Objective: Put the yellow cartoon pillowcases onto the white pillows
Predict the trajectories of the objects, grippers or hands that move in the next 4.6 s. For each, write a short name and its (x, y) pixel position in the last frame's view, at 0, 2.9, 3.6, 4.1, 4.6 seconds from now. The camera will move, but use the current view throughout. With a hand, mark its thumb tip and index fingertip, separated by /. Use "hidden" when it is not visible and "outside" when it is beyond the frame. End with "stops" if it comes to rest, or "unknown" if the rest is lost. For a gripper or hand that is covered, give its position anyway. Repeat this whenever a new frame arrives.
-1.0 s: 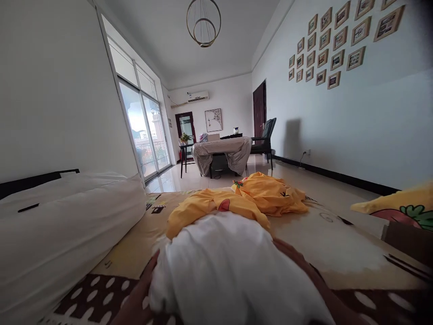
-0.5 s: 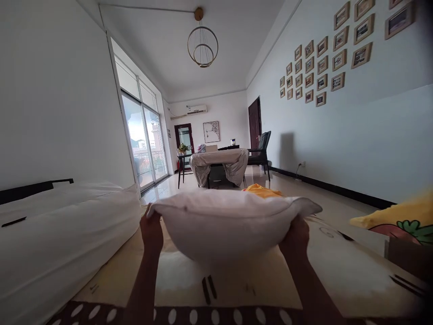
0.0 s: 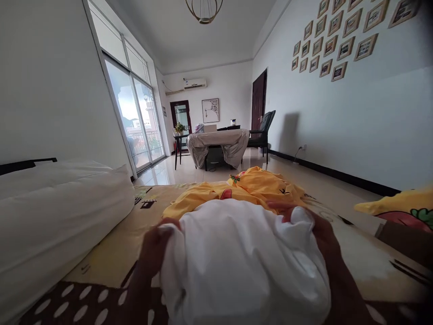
white pillow: (240, 262) (212, 263) (207, 262) (208, 253) (212, 257)

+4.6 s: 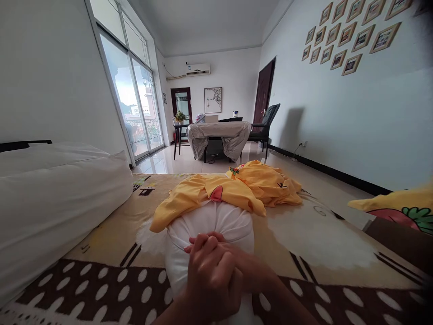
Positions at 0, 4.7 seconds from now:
white pillow: (211, 242) (233, 283)
yellow cartoon pillowcase: (207, 192) (224, 209)
left hand: (230, 263)/(230, 281) (216, 241)/(215, 234)
right hand: (208, 262)/(191, 258) (247, 236)/(230, 218)

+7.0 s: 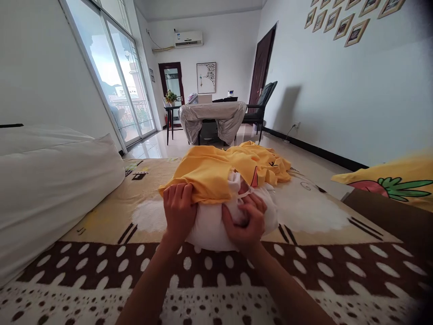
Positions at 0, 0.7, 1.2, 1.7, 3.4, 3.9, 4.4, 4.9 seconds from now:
white pillow: (218, 219) (235, 210) (262, 190) (278, 207) (250, 201) (189, 195) (202, 201) (265, 220)
yellow cartoon pillowcase: (210, 174) (206, 170) (228, 161) (238, 155) (196, 168) (158, 135) (173, 145) (331, 181)
left hand: (190, 193)/(194, 190) (185, 195)/(190, 186) (203, 204)/(206, 189) (218, 231)/(231, 233) (220, 227)/(222, 227) (145, 197)/(145, 204) (159, 215)/(163, 231) (203, 215)/(207, 223)
right hand: (228, 208)/(234, 207) (198, 227)/(187, 218) (227, 199)/(225, 201) unknown

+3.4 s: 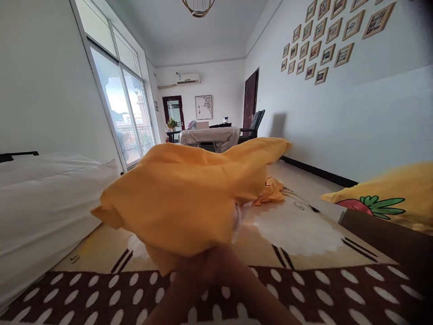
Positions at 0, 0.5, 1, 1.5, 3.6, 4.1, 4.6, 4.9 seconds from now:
white pillow: (236, 221) (183, 217) (194, 221) (248, 238) (146, 290) (154, 288) (186, 293) (205, 204)
yellow cartoon pillowcase: (189, 191) (159, 165) (170, 172) (294, 202) (273, 247) (274, 250) (216, 221) (211, 226)
left hand: (209, 246)/(211, 246) (145, 218)/(145, 225) (156, 234)/(159, 250) (197, 237)/(200, 245) (155, 244)/(156, 205) (137, 203)/(140, 209) (103, 208)/(106, 209) (156, 208)/(153, 196)
right hand: (192, 257)/(186, 252) (223, 215)/(236, 190) (233, 215)/(231, 213) (286, 222)/(271, 206) unknown

